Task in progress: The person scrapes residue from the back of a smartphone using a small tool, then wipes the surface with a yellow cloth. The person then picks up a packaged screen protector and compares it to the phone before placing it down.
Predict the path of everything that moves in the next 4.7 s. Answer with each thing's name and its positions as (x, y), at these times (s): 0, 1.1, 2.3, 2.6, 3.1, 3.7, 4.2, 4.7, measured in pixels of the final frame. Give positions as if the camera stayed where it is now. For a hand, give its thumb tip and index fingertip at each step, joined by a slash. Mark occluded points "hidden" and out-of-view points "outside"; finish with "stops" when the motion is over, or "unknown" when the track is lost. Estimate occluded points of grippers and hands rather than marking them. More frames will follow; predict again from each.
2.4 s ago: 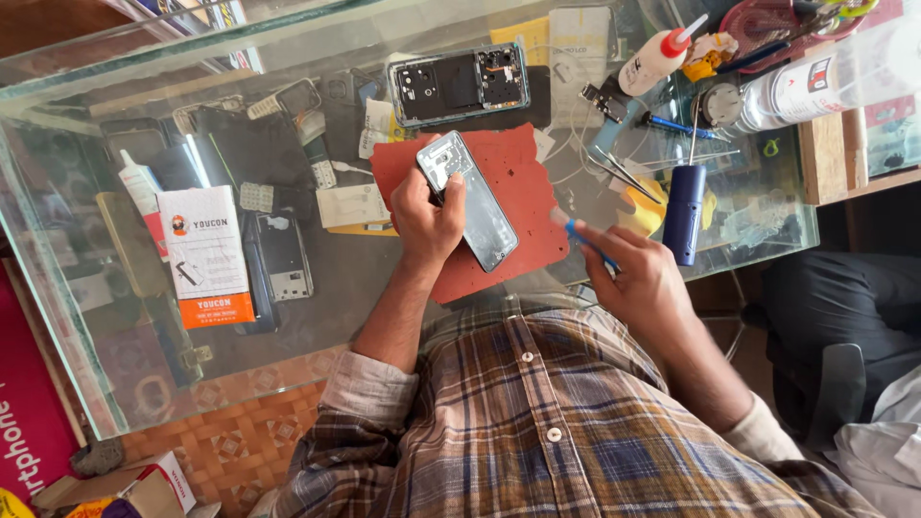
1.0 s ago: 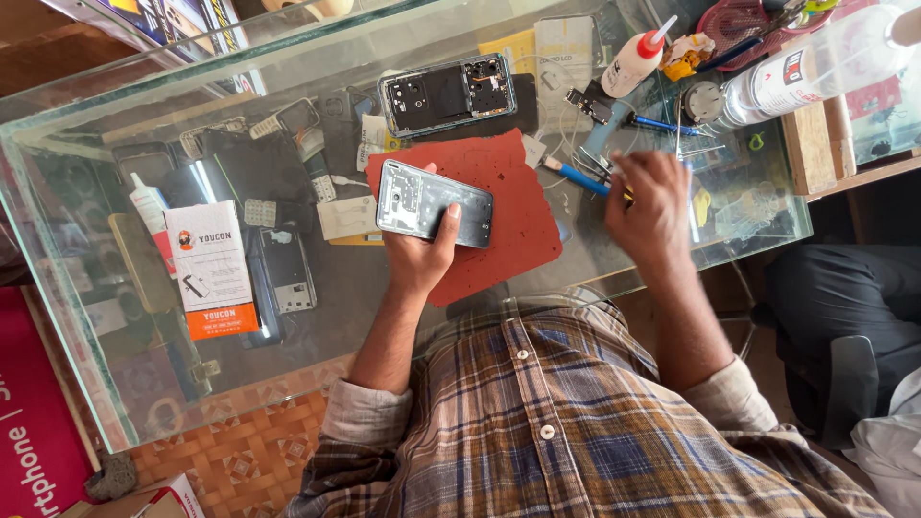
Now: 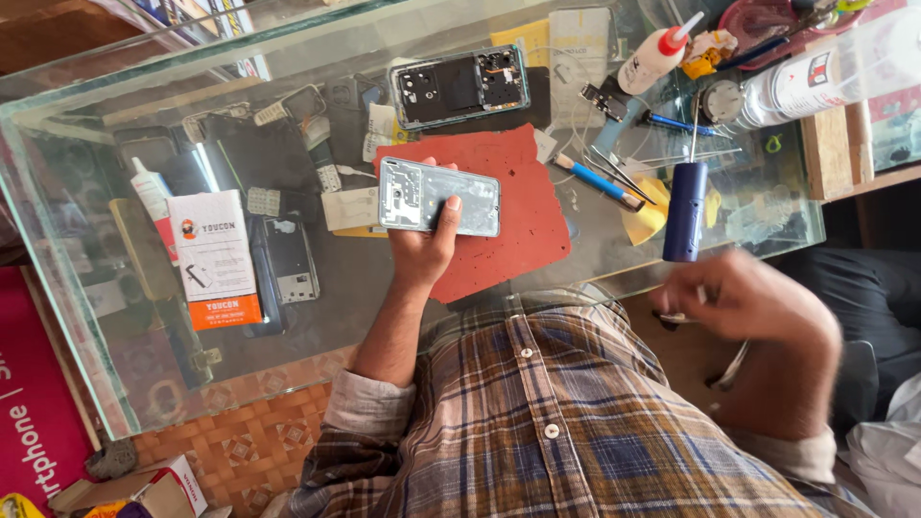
dark phone mid-frame: (439, 199) (444, 203) (447, 199) (467, 213) (477, 200) stops
blue-handled scraper tool: (597, 181) (597, 181) (597, 181) (597, 181) (597, 181) (597, 181) (597, 181) (583, 168)
yellow cloth: (645, 213) (573, 267) (567, 216) (559, 229) (538, 187) (502, 174) (520, 264) (608, 227)
left hand: (453, 200)/(429, 163) (455, 201)/(437, 168) (458, 201)/(435, 163) (477, 205)/(458, 169) (487, 224)/(453, 177) (489, 221)/(460, 174) (484, 221)/(455, 175) (485, 222)/(446, 161)
right hand: (676, 289)/(662, 286) (600, 283)/(613, 274) (569, 219)/(583, 221) (545, 222)/(558, 217) (535, 192)/(531, 174) (506, 197)/(496, 178) (534, 286)/(520, 268) (576, 178)/(584, 162)

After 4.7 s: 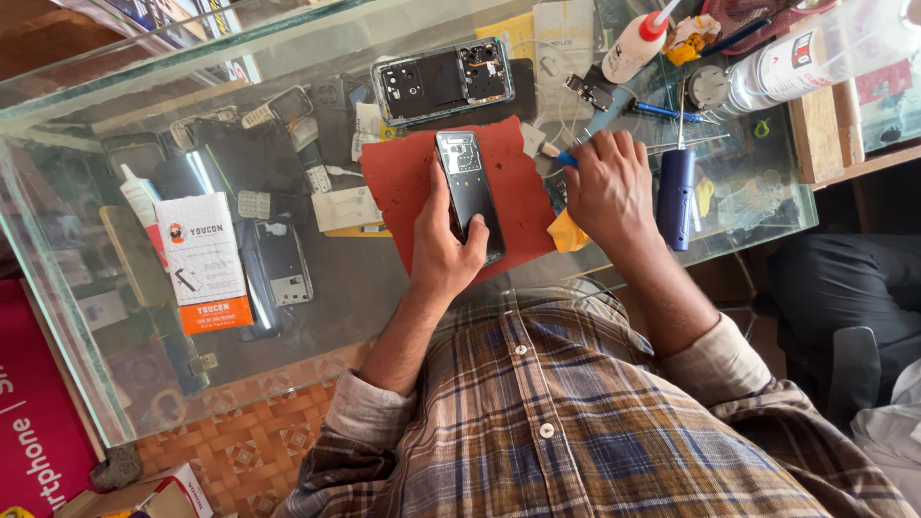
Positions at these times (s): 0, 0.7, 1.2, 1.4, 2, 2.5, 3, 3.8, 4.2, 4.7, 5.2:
blue-handled scraper tool: (567, 158) (495, 143) (510, 168) (550, 130) (591, 166) (531, 151) (518, 165) (543, 168) (529, 159) (525, 162) (533, 179)
right hand: (567, 171)/(575, 155) (505, 160)/(508, 152) (512, 176)/(517, 167) (539, 144)/(539, 122) (515, 170)/(514, 147) (500, 150)/(498, 136) (498, 162)/(490, 144) (490, 170)/(486, 154) (489, 164)/(486, 148) (492, 167)/(488, 148) (501, 187)/(503, 177)

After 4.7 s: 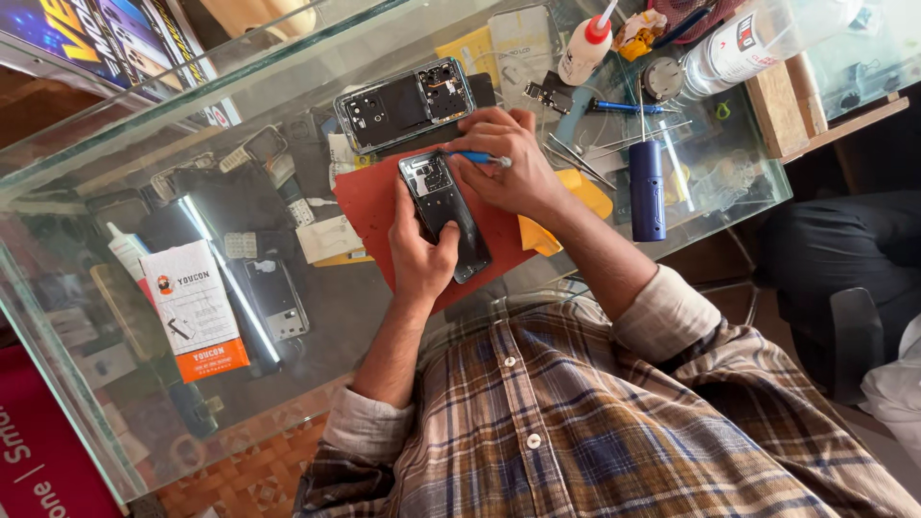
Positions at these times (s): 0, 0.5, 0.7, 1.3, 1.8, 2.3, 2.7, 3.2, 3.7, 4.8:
blue-handled scraper tool: (476, 157) (489, 173) (497, 194) (467, 164) (468, 151) (465, 156) (469, 183) (465, 164) (477, 150) (565, 247)
right hand: (459, 170)/(452, 152) (471, 190)/(471, 180) (480, 204)/(479, 195) (441, 174)/(432, 155) (444, 163)/(436, 148) (439, 165)/(436, 152) (441, 181)/(434, 162) (446, 167)/(441, 155) (460, 163)/(453, 149) (532, 250)/(528, 244)

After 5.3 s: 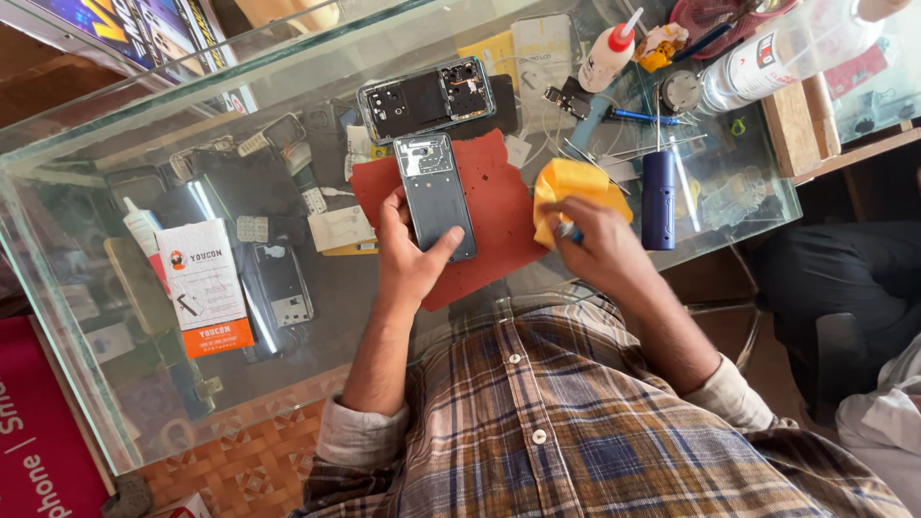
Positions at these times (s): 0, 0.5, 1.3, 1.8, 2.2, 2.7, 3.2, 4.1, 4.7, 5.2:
dark phone mid-frame: (435, 197) (445, 187) (469, 256) stops
blue-handled scraper tool: (567, 229) (579, 193) (624, 111) (633, 128) stops
yellow cloth: (578, 194) (578, 194) (578, 194) (547, 203) (453, 198) (447, 199) (448, 204) (455, 201) (456, 203) (490, 202)
left hand: (455, 229)/(413, 184) (436, 221)/(400, 183) (458, 219)/(446, 207) (460, 217)/(450, 205) stops
right hand: (557, 231)/(542, 217) (571, 203)/(570, 184) (630, 153)/(615, 119) (542, 193)/(563, 192) (479, 223)/(454, 201) (480, 230)/(453, 203) (474, 224)/(462, 203) (472, 213)/(457, 196) (476, 219)/(457, 199) (492, 203)/(490, 195)

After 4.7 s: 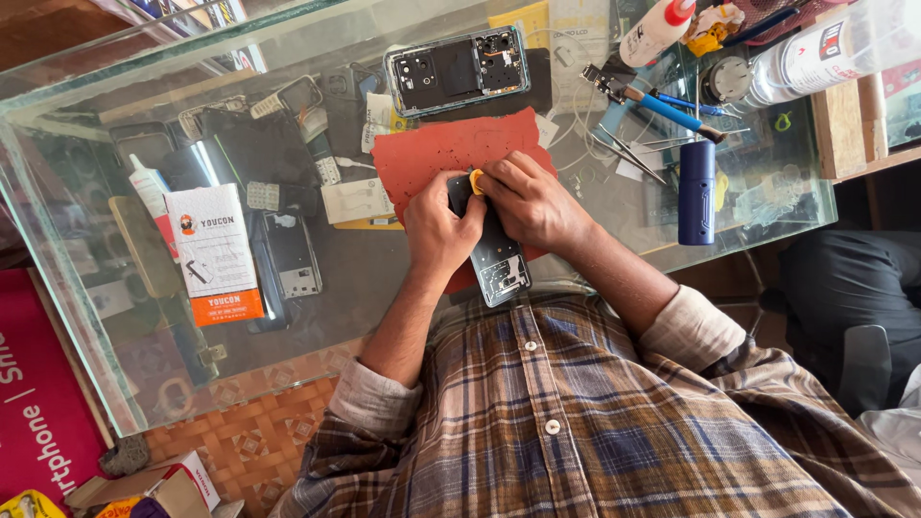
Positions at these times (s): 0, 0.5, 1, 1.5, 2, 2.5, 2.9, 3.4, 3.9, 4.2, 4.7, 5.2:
dark phone mid-frame: (489, 239) (487, 238) (490, 236) (490, 237) (490, 235) (509, 226) (490, 190) (484, 173) (496, 223) stops
yellow cloth: (478, 181) (513, 183) (475, 182) (491, 169) (495, 172) (515, 250) (472, 256) (529, 239) (529, 230) (503, 217) (505, 220) (504, 224)
left hand: (477, 192)/(468, 177) (479, 195)/(470, 179) (476, 193)/(470, 177) (478, 188)/(468, 174) (477, 188)/(467, 174) (461, 186)/(454, 171) (427, 166)/(409, 153) (441, 162)/(420, 147) (472, 179)/(464, 167) stops
right hand: (495, 200)/(477, 177) (512, 184)/(512, 176) (493, 202)/(479, 181) (500, 184)/(493, 168) (505, 190)/(499, 175) (513, 233)/(511, 224) (490, 280)/(471, 255) (536, 234)/(537, 225) (521, 218)/(518, 203) (492, 191)/(476, 168) (484, 194)/(473, 168) (482, 193)/(469, 167)

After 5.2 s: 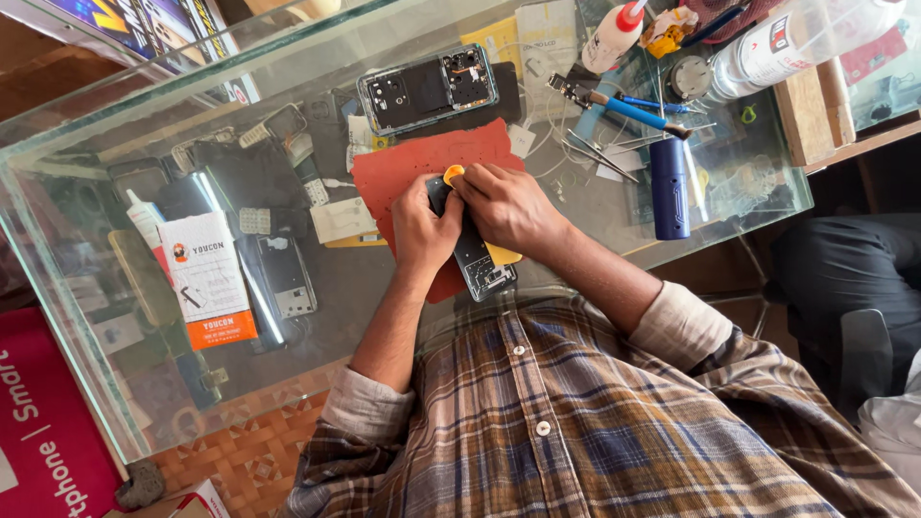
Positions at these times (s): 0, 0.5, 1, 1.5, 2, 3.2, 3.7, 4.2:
dark phone mid-frame: (472, 236) (432, 224) stops
yellow cloth: (491, 235) (624, 116) (647, 133) stops
white and orange Youcon package: (207, 281) (207, 281) (237, 269) (405, 282) (457, 256) (325, 227) (307, 232) (340, 225)
mint-green screen panel: hidden hidden hidden hidden (502, 216) (536, 187) stops
left hand: (456, 191)/(447, 180) (457, 186)/(404, 150) (270, 236)/(185, 244) (448, 283)/(406, 227) (463, 292)/(439, 204) (397, 179)/(356, 155) (382, 164)/(358, 161) (482, 242)/(483, 202)
right hand: (467, 205)/(452, 181) (607, 158)/(631, 114) (544, 191)/(539, 169) (467, 268)/(458, 252) (513, 215)/(509, 213) (600, 154)/(593, 163) (591, 158)/(586, 161) (601, 151)/(593, 160)

